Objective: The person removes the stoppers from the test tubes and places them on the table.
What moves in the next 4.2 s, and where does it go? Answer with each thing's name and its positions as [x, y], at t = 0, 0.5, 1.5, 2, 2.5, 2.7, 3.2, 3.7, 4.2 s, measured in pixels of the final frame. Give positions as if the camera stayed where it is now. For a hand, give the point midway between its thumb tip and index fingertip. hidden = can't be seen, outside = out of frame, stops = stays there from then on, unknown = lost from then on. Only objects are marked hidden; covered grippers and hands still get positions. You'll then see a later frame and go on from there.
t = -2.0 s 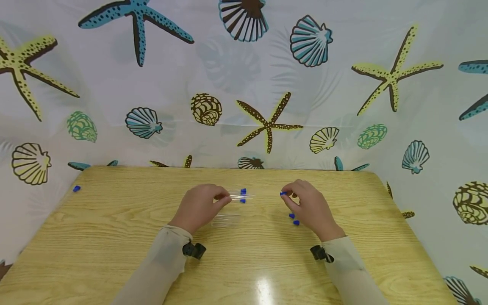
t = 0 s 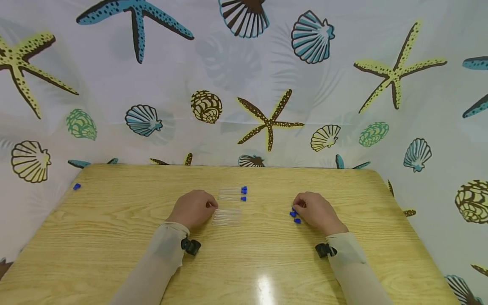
clear test tube: [230, 198] [230, 198] [230, 198] [230, 198] [230, 197] [231, 195] [240, 188] [254, 196] [257, 198]
blue stopper: [243, 198] [243, 198] [243, 198] [243, 198] [244, 198] [244, 194] [256, 185] [274, 195] [277, 196]
left hand: [207, 202] [207, 200] [209, 190] [211, 191] [211, 193] [212, 191] [217, 188] [229, 194] [232, 196]

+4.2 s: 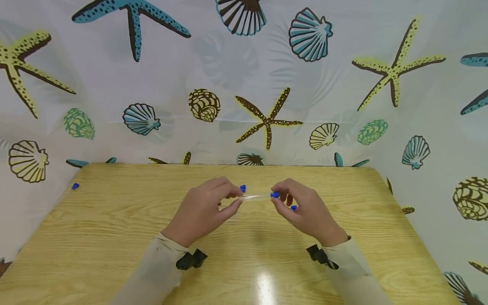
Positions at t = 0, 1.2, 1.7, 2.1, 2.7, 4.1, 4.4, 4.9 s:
blue stopper: [274, 195] [272, 196] [270, 199] [272, 199] [271, 192] [271, 201] [272, 202] [267, 203]

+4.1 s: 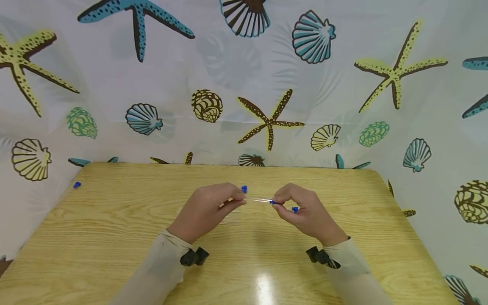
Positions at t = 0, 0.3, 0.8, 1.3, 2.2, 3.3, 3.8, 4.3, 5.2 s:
clear test tube: [255, 199] [256, 201] [253, 199] [252, 200] [252, 201] [255, 199] [253, 197] [244, 188] [227, 200]
blue stopper: [273, 202] [275, 202] [269, 203] [270, 202] [269, 206] [273, 200] [272, 199] [280, 189] [289, 196]
left hand: [232, 198] [233, 199] [229, 196] [230, 197] [229, 197] [230, 199] [230, 196] [223, 186] [209, 196]
right hand: [258, 201] [259, 202] [256, 202] [256, 202] [255, 204] [258, 198] [257, 197] [264, 187] [272, 193]

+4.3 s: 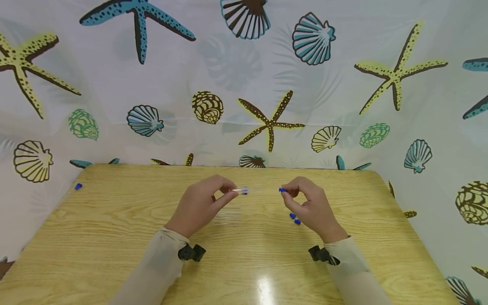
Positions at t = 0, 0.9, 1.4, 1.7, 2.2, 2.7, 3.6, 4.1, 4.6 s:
clear test tube: [246, 190] [229, 202] [229, 206] stops
blue stopper: [282, 191] [291, 197] [293, 203] [294, 205] stops
left hand: [225, 189] [210, 198] [211, 201] [211, 202] [212, 202] [212, 201] [211, 187] stops
right hand: [266, 188] [274, 195] [275, 199] [276, 200] [276, 203] [276, 202] [279, 192] stops

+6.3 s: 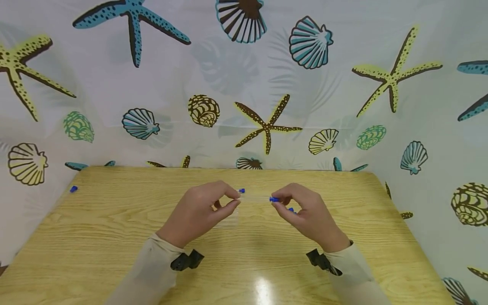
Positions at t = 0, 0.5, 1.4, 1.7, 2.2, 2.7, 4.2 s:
clear test tube: [254, 199] [253, 201] [255, 206] stops
blue stopper: [274, 199] [273, 201] [273, 207] [273, 206] [275, 206] [273, 210] [273, 210]
left hand: [228, 196] [229, 199] [230, 203] stops
right hand: [257, 197] [257, 199] [258, 206] stops

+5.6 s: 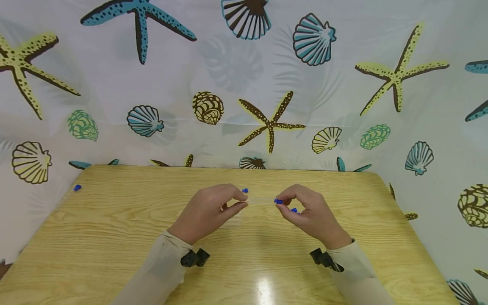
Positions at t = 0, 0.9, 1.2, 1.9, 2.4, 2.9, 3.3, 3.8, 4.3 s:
clear test tube: [259, 201] [258, 201] [258, 200] [250, 193] [234, 197] [230, 203] [229, 207] stops
blue stopper: [278, 202] [278, 202] [277, 201] [283, 197] [295, 197] [298, 202] [297, 205] stops
left hand: [234, 199] [233, 197] [233, 197] [228, 192] [214, 193] [211, 199] stops
right hand: [261, 200] [260, 200] [260, 200] [265, 195] [276, 195] [279, 198] stops

